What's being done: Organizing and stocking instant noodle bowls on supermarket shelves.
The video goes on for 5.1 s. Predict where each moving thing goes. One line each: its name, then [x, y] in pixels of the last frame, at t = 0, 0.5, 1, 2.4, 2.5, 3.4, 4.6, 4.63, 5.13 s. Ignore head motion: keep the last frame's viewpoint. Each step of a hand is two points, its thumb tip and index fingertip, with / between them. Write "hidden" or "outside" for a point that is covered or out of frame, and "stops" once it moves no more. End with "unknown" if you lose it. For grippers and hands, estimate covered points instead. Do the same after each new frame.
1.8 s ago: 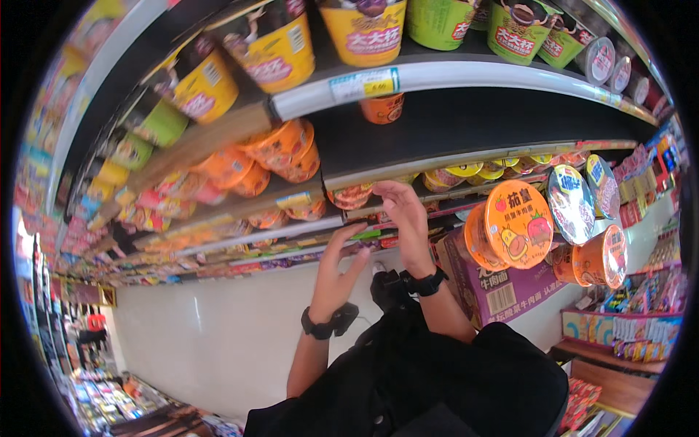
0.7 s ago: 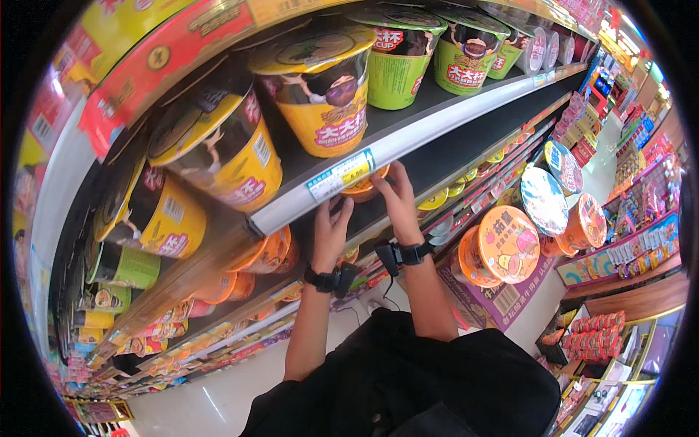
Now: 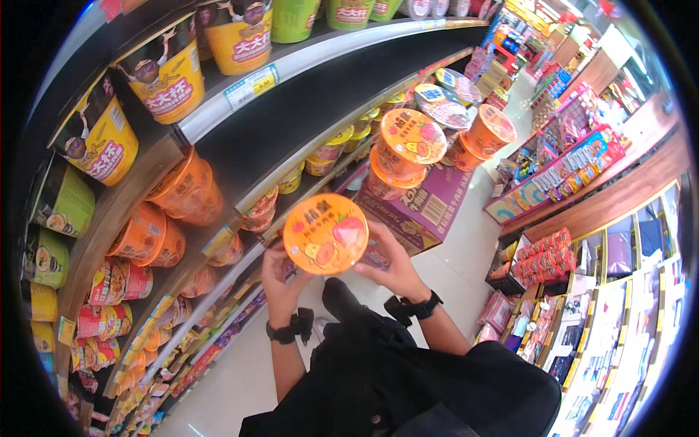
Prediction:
orange instant noodle bowl: [325, 235] [408, 244] [470, 194] [460, 171] stops
orange instant noodle bowl: [180, 185] [180, 185] [180, 185] [180, 185] [180, 185] [180, 185] [180, 185] [180, 185] [190, 197]
left hand: [314, 268]/[290, 253] [379, 277]/[354, 242] [442, 231]/[422, 203] [447, 203]/[425, 182] [447, 203]/[423, 184] [411, 247]/[403, 236] [215, 259]/[180, 229] [212, 254]/[177, 227] [200, 227]/[168, 219]
right hand: [354, 269]/[359, 223] [418, 276]/[429, 230] [472, 223]/[476, 197] [467, 189]/[464, 169] [466, 189]/[463, 169] [481, 176]/[483, 163] [243, 199]/[237, 168] [239, 197]/[234, 166] [211, 204]/[208, 165]

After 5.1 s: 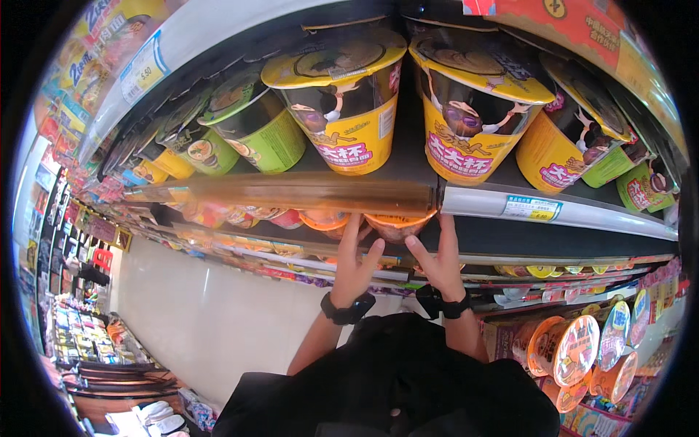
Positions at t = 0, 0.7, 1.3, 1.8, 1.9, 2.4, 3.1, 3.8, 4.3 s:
orange instant noodle bowl: [398, 223] [405, 302] [447, 392] [544, 426] [558, 422] [588, 395] stops
left hand: [382, 243]/[361, 206] [375, 327]/[369, 292] [407, 380]/[405, 358] [499, 428]/[511, 383] [514, 425]/[528, 385] [549, 403]/[561, 367] [551, 400]/[564, 366] [553, 404]/[566, 370] [518, 411]/[530, 387]
right hand: [408, 239]/[433, 200] [407, 336]/[448, 302] [429, 415]/[480, 386] outside/[554, 410] outside/[563, 410] [568, 410]/[585, 391] [575, 406]/[591, 392] [586, 400]/[602, 393] [586, 426]/[605, 413]

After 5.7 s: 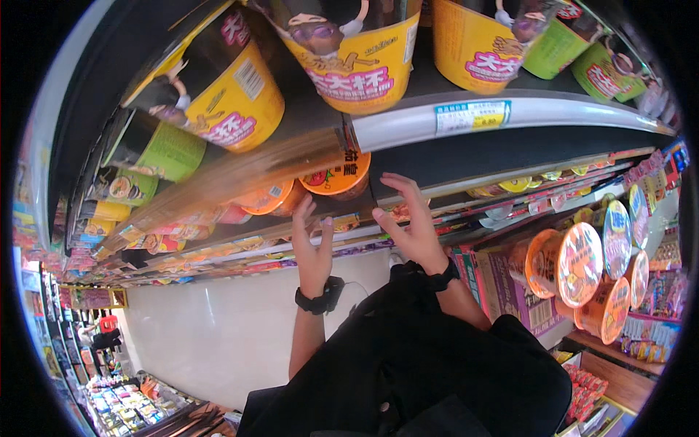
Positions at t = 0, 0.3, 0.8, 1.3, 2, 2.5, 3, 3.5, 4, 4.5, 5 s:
orange instant noodle bowl: [337, 177] [336, 178] [366, 178] [381, 298] [433, 330] [527, 328] [546, 318] [545, 319] [545, 316] [553, 314] [553, 314]
left hand: [330, 220]/[310, 199] [328, 202]/[303, 180] [338, 217]/[323, 200] [380, 333]/[369, 270] [431, 349]/[410, 301] [497, 348]/[500, 304] [518, 331]/[517, 296] [516, 331]/[511, 297] [517, 331]/[515, 294] [498, 340]/[491, 297] [400, 326]/[379, 293]
right hand: [377, 212]/[387, 179] [353, 196]/[371, 154] [386, 213]/[406, 161] [425, 310]/[420, 263] [436, 361]/[454, 316] [519, 352]/[530, 315] [537, 341]/[554, 305] [542, 344]/[555, 304] [541, 336]/[551, 309] [535, 346]/[537, 346] [433, 352]/[435, 332]

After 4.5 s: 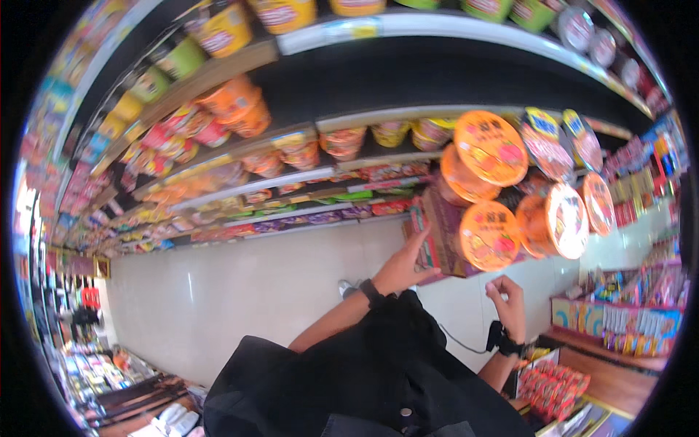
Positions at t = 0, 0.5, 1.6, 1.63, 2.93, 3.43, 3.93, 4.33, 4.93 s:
orange instant noodle bowl: [230, 99] [230, 99] [228, 110] [227, 111] [232, 127] [284, 197] [335, 221] [448, 224] [503, 225]
left hand: [437, 271]/[426, 221] [332, 240]/[315, 208] [234, 133]/[208, 123] [234, 132]/[208, 121] [250, 173]/[225, 153] [303, 242]/[282, 202] [344, 265]/[319, 214] [422, 264]/[399, 201] [470, 260]/[453, 212]
right hand: [485, 287]/[488, 289] [359, 264]/[365, 249] [256, 133]/[259, 103] [254, 132]/[257, 104] [266, 174]/[280, 130] [321, 242]/[339, 204] [365, 263]/[390, 227] [438, 273]/[480, 230] [487, 266]/[516, 231]

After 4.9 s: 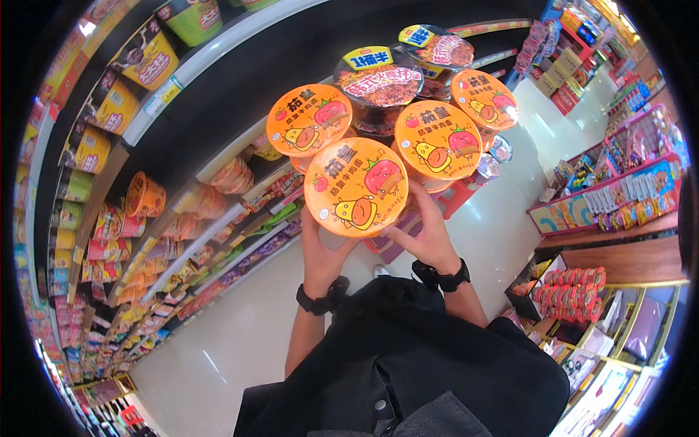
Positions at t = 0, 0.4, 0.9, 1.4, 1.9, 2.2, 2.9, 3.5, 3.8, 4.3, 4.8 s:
orange instant noodle bowl: [145, 197] [145, 197] [145, 197] [145, 197] [145, 197] [145, 197] [145, 197] [153, 204] [156, 195] [170, 234] [219, 271]
left hand: [365, 232]/[325, 196] [368, 236]/[325, 198] [371, 234]/[332, 197] [361, 249]/[314, 197] [249, 271]/[211, 244] [205, 277]/[181, 262] [153, 234]/[147, 228] [143, 219]/[147, 212] [158, 220]/[148, 211] [187, 267]/[174, 237] [239, 305]/[214, 263]
right hand: [381, 231]/[400, 179] [386, 232]/[402, 180] [389, 228]/[407, 179] [439, 227]/[454, 215] [293, 246]/[300, 253] [225, 257]/[230, 260] [181, 206]/[181, 197] [167, 212]/[169, 182] [170, 206]/[171, 168] [192, 251]/[192, 210] [236, 306]/[241, 253]

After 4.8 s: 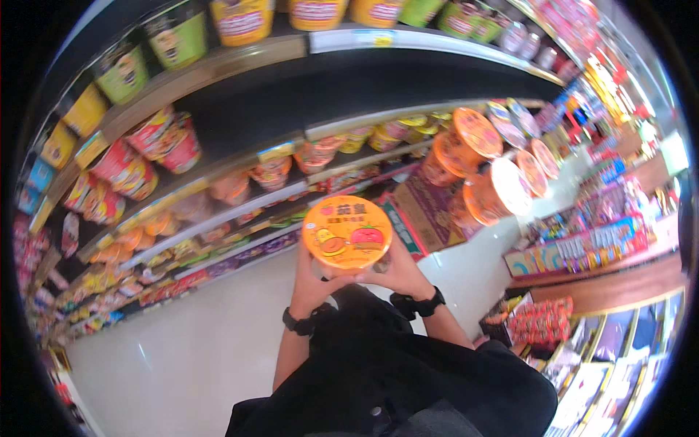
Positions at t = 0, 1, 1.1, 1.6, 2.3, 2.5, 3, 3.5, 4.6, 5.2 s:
orange instant noodle bowl: [347, 234] [502, 202] [538, 184] [576, 122] [543, 103] [537, 104] stops
left hand: [354, 278]/[315, 228] [477, 247]/[440, 183] [513, 230]/[493, 154] [565, 120]/[554, 89] [532, 104]/[529, 80] [529, 108]/[522, 83] [532, 112]/[520, 86] [533, 109]/[512, 82] [408, 261]/[411, 263] [268, 320]/[277, 341]
right hand: [355, 277]/[371, 221] [500, 252]/[522, 198] [529, 229]/[553, 180] [574, 142]/[576, 116] [541, 119]/[548, 93] [536, 120]/[541, 93] [533, 119]/[540, 93] [538, 121]/[544, 98] [491, 268]/[487, 276] [326, 284]/[355, 288]

